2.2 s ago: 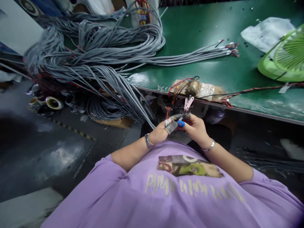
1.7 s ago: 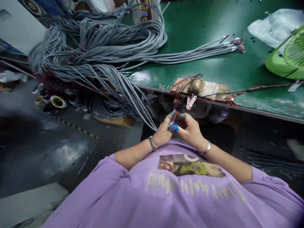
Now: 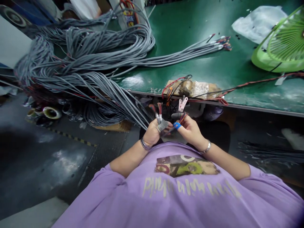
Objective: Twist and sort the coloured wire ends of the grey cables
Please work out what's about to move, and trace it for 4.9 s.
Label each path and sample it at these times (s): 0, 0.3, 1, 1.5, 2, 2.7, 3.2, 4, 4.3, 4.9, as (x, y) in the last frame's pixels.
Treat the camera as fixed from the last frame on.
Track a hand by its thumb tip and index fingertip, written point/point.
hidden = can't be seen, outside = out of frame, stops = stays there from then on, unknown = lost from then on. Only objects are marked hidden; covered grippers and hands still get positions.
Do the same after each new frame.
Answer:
bunch of grey cables with coloured wire ends: (161, 119) (160, 123) (166, 125) (164, 124) (159, 123) (161, 124) (159, 124) (136, 105) (131, 104) (140, 115)
left hand: (172, 124)/(170, 125) (173, 126)/(170, 128) (177, 127)/(171, 129) (177, 126)/(173, 129) (172, 123)/(170, 128) (174, 126)/(169, 127) (173, 123)/(170, 127) (143, 103)/(147, 104) (141, 101)/(141, 103) (126, 99)/(133, 101)
right hand: (172, 124)/(173, 119) (172, 123)/(172, 125) (170, 121)/(174, 122) (170, 121)/(174, 121) (171, 122)/(174, 123) (164, 124)/(171, 123) (169, 119)/(172, 121) (173, 127)/(169, 126) (160, 166)/(144, 165) (157, 173)/(142, 175)

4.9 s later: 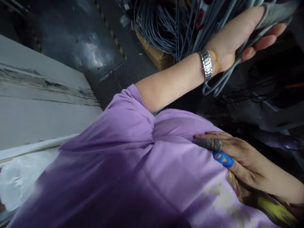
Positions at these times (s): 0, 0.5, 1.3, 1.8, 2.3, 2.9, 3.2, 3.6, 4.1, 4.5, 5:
bunch of grey cables with coloured wire ends: (233, 67) (225, 23) (261, 99) (264, 111) (263, 105) (259, 108) (261, 117) (259, 117) (258, 119) (262, 117) (255, 107)
left hand: (261, 6)/(280, 23) (241, 30)/(252, 28) outside/(267, 113) (283, 132)/(255, 125) (293, 125)/(255, 121) (286, 130)/(250, 124) (280, 141)/(249, 129) (276, 140)/(248, 130) (273, 142)/(247, 132) (281, 138)/(248, 130) (279, 125)/(248, 122)
right hand: (221, 162)/(195, 144) (216, 159)/(194, 142) (291, 139)/(270, 138) (303, 127)/(278, 124) outside/(282, 123) (300, 134)/(282, 122) (289, 130)/(278, 126) (287, 127)/(274, 126) (280, 128)/(272, 124) outside/(281, 125) (291, 128)/(269, 125)

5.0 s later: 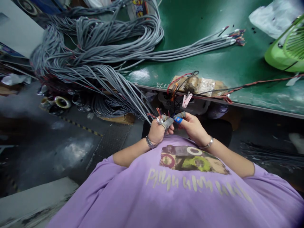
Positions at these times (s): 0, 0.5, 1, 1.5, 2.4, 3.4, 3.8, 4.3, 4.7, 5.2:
bunch of grey cables with coloured wire ends: (161, 119) (160, 118) (160, 117) (160, 118) (163, 121) (167, 112) (172, 108) (174, 108) (172, 109) (169, 108)
left hand: (174, 119)/(170, 124) (173, 116)/(170, 121) (173, 115)/(170, 121) (173, 117)/(170, 122) (177, 122)/(171, 126) (182, 118)/(175, 122) (185, 115)/(180, 117) (185, 115)/(180, 116) (185, 118)/(180, 119) (185, 114)/(179, 117)
right hand: (174, 118)/(176, 119) (175, 119)/(178, 120) (174, 119)/(177, 119) (173, 120)/(176, 119) (175, 121)/(173, 116) (195, 98)/(188, 107) (192, 92)/(181, 101) (191, 90)/(183, 100) (196, 90)/(183, 102) (191, 94)/(184, 103)

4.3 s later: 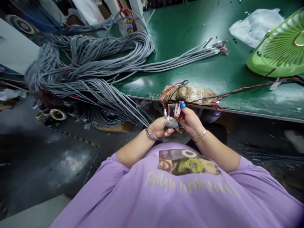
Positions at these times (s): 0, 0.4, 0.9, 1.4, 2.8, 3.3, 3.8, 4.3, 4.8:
bunch of grey cables with coloured wire ends: (167, 117) (166, 119) (162, 118) (163, 118) (163, 119) (162, 120) (159, 121) stops
right hand: (181, 99)/(176, 108) (186, 99)/(176, 110) (182, 103)/(177, 111) (182, 98)/(175, 107) (183, 100)/(176, 111) (186, 98)/(176, 108) (180, 104)/(176, 110) (181, 99)/(176, 108) (188, 100)/(176, 111)

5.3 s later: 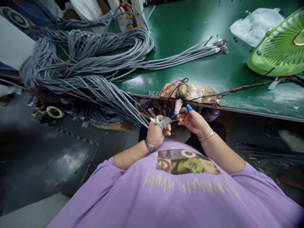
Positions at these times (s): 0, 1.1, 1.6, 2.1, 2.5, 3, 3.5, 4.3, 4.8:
bunch of grey cables with coloured wire ends: (157, 120) (159, 118) (159, 121) (166, 125) (169, 127) (163, 123) (158, 124) (157, 124) (156, 118)
left hand: (171, 118)/(167, 122) (174, 117)/(170, 121) (174, 121)/(169, 125) (179, 126)/(173, 131) (182, 131)/(175, 135) (175, 122)/(172, 128) (171, 124)/(168, 129) (169, 122)/(167, 129) (171, 118)/(167, 122)
right hand: (185, 103)/(179, 113) (181, 97)/(177, 105) (186, 105)/(176, 115) (177, 120)/(178, 121) (172, 123)/(172, 125) (175, 123)/(177, 122) (168, 120)/(170, 122) (166, 120)/(170, 122) (177, 114)/(176, 117)

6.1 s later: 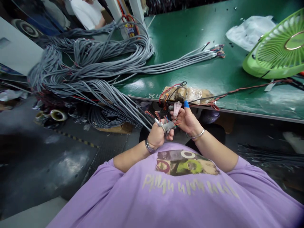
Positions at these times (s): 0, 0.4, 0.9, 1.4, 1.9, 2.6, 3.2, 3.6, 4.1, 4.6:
bunch of grey cables with coloured wire ends: (160, 121) (158, 121) (160, 120) (159, 124) (170, 129) (162, 125) (155, 124) stops
left hand: (175, 122)/(169, 126) (173, 119)/(169, 123) (174, 119)/(170, 123) (172, 123)/(170, 128) (181, 133)/(176, 137) (175, 126)/(172, 131) (168, 121)/(166, 126) stops
right hand: (186, 98)/(173, 109) (179, 104)/(175, 110) (180, 98)/(175, 107) (184, 108)/(174, 118) (172, 128)/(174, 127) (171, 123)/(174, 124) (166, 120)/(168, 120) stops

